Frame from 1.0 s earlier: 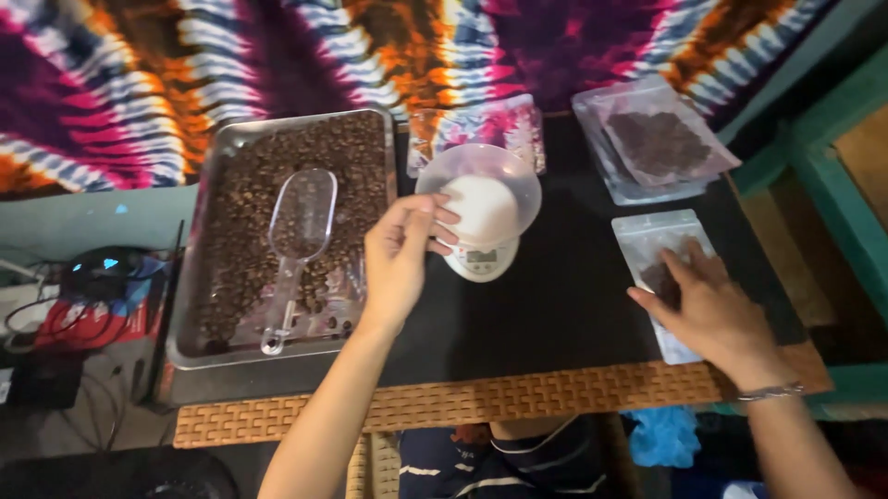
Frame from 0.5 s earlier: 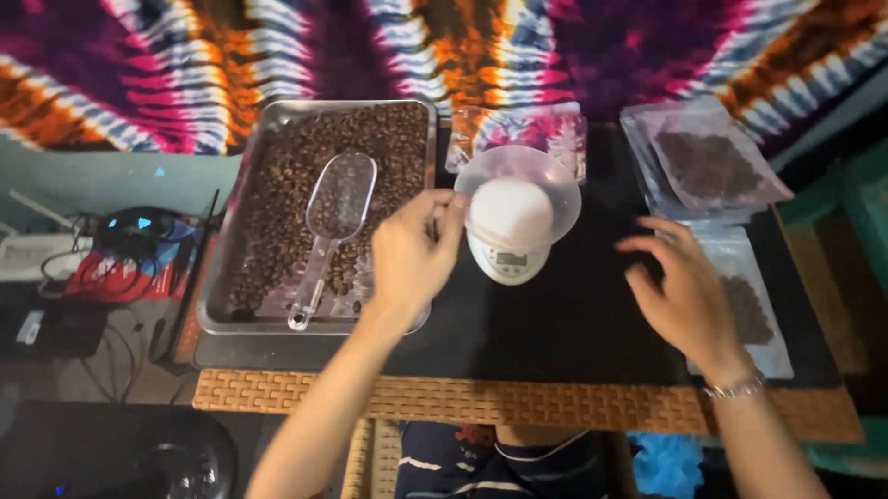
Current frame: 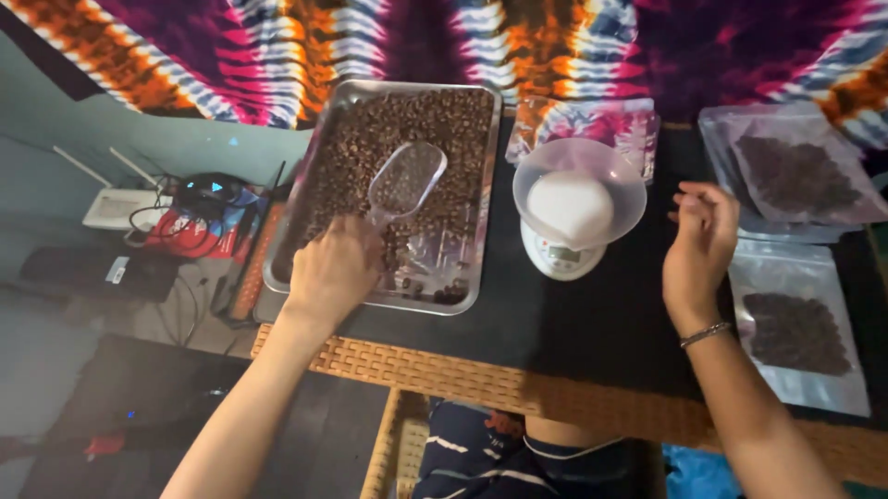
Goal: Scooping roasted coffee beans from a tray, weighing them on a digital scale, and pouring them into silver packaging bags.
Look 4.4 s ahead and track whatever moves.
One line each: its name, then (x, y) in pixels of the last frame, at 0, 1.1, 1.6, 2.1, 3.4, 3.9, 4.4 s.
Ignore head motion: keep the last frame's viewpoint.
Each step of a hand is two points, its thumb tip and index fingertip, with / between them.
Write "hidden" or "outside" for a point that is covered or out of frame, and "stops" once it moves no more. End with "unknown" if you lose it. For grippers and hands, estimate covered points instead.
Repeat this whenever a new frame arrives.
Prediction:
clear plastic scoop: (402, 187) (404, 172) (420, 153) (429, 174) (540, 175) stops
left hand: (370, 253)/(356, 239) (384, 207)/(386, 181) (400, 195)/(389, 166) (408, 230)/(390, 216) (470, 220)/(491, 189) stops
right hand: (691, 201)/(683, 192) (708, 209)/(710, 196) (710, 223)/(708, 196) (699, 214)/(699, 195) (692, 205)/(702, 195) (633, 216)/(651, 179) (636, 213)/(643, 188)

